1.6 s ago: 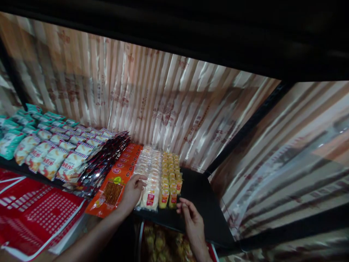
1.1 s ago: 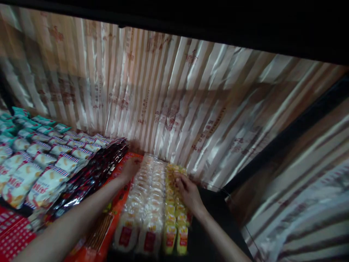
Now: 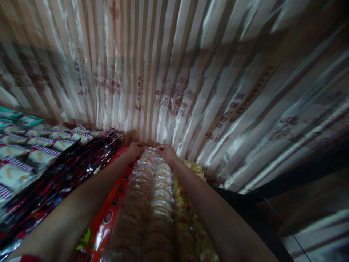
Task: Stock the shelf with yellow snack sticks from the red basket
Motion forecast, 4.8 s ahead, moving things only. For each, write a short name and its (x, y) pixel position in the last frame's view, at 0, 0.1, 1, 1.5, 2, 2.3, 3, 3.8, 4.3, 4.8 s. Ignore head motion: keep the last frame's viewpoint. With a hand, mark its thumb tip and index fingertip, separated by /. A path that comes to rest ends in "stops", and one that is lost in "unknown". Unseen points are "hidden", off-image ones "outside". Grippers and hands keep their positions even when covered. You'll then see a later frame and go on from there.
row of clear-wrapped rice cracker packets: (136, 200) (136, 202) (135, 206) (135, 207) (133, 215) (130, 219) (131, 220) (130, 218) stops
left hand: (145, 150)/(145, 148) (146, 149)/(145, 148) (143, 152)/(145, 150) (142, 152)/(143, 150) (141, 152)/(142, 151) (142, 155)/(142, 154) (140, 163)/(140, 165) (136, 160)/(133, 166) (138, 169)/(138, 170) (138, 168)/(138, 169)
right hand: (158, 151)/(155, 151) (157, 150)/(155, 151) (162, 152)/(159, 152) (160, 154)/(158, 155) (157, 156)/(157, 155) (155, 158)/(155, 159) (153, 164)/(153, 164) (153, 165)/(152, 166) (153, 171)/(151, 171) (154, 169)/(152, 171)

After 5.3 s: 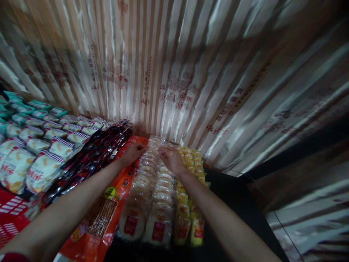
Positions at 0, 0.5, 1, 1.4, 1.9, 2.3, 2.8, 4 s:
left hand: (147, 150)/(145, 152) (147, 152)/(146, 155) (146, 152)/(143, 156) (145, 159)/(145, 159) (144, 158)/(145, 158) (143, 159)/(141, 158) (141, 161)/(140, 162) (140, 166)/(140, 167)
right hand: (160, 155)/(158, 153) (159, 155)/(159, 156) (159, 159)/(158, 162) (159, 161)/(158, 162) (160, 160)/(159, 161) (159, 166)/(157, 167) (159, 166)/(157, 165) (155, 172)/(154, 173)

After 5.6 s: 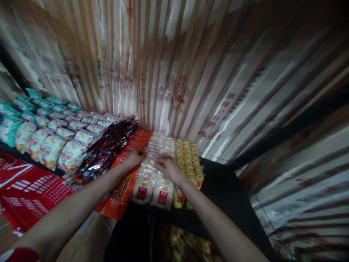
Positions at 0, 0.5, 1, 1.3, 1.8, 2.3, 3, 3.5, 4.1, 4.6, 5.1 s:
right hand: (156, 165)/(156, 167) (156, 165)/(155, 167) (156, 163)/(155, 164) (156, 162)/(155, 162) (156, 165)/(155, 165) (155, 167)/(156, 169) (152, 171)/(153, 169) (155, 172)/(154, 173) (154, 182)/(153, 181) (154, 180)/(153, 179) (182, 174)/(178, 173)

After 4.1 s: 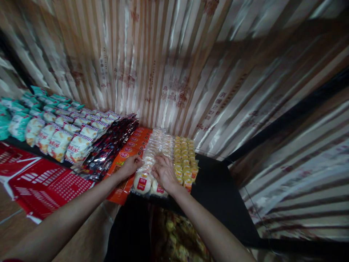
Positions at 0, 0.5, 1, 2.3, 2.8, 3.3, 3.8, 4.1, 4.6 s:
row of clear-wrapped rice cracker packets: (148, 161) (149, 160) (149, 157) (144, 167) stops
left hand: (144, 161)/(141, 163) (146, 184)/(147, 185) (152, 184)/(152, 187) (169, 133)/(171, 135) (170, 136)/(171, 136) (170, 134)/(169, 135) (170, 135)/(169, 136) (169, 134)/(171, 134) (170, 136)/(168, 138)
right hand: (154, 172)/(153, 172) (155, 171)/(153, 170) (180, 165)/(176, 165) (176, 136)/(174, 137) (174, 136)/(173, 137) (176, 136)/(175, 138) (174, 141)/(173, 141) stops

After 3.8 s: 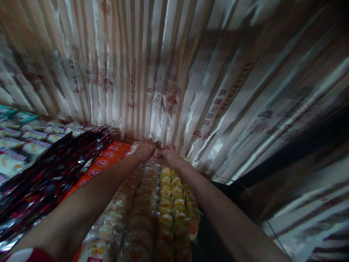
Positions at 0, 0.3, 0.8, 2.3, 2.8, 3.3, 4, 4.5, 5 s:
left hand: (154, 151)/(153, 152) (153, 151)/(155, 151) (153, 154)/(152, 155) (150, 159)/(149, 160) (152, 163)/(149, 164) (148, 163)/(146, 163) (147, 163)/(146, 164) (150, 169)/(147, 170) (148, 169)/(146, 170)
right hand: (159, 160)/(159, 160) (160, 157)/(159, 158) (158, 161)/(157, 163) (157, 170)/(156, 169) (159, 166)/(157, 169) (156, 174)/(157, 178) (155, 174)/(156, 175) (155, 175)/(154, 176) (152, 185)/(152, 186)

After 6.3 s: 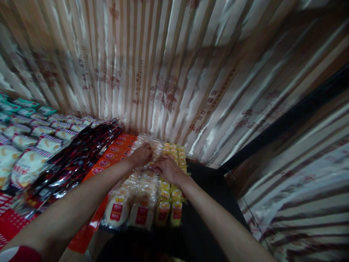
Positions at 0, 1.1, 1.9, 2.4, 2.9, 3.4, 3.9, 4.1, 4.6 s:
left hand: (151, 158)/(150, 159) (149, 162)/(148, 163) (149, 163)/(148, 164) (148, 169)/(148, 170) (147, 170)/(147, 171) (146, 174)/(145, 175) (145, 173)/(144, 175) (145, 173)/(144, 175) (144, 180)/(144, 181)
right hand: (154, 170)/(154, 172) (153, 175)/(154, 177) (153, 171)/(152, 172) (153, 173)/(150, 174) (152, 180)/(154, 183) (152, 176)/(153, 177) (150, 188)/(151, 189) (152, 185)/(154, 190) (153, 182)/(153, 182)

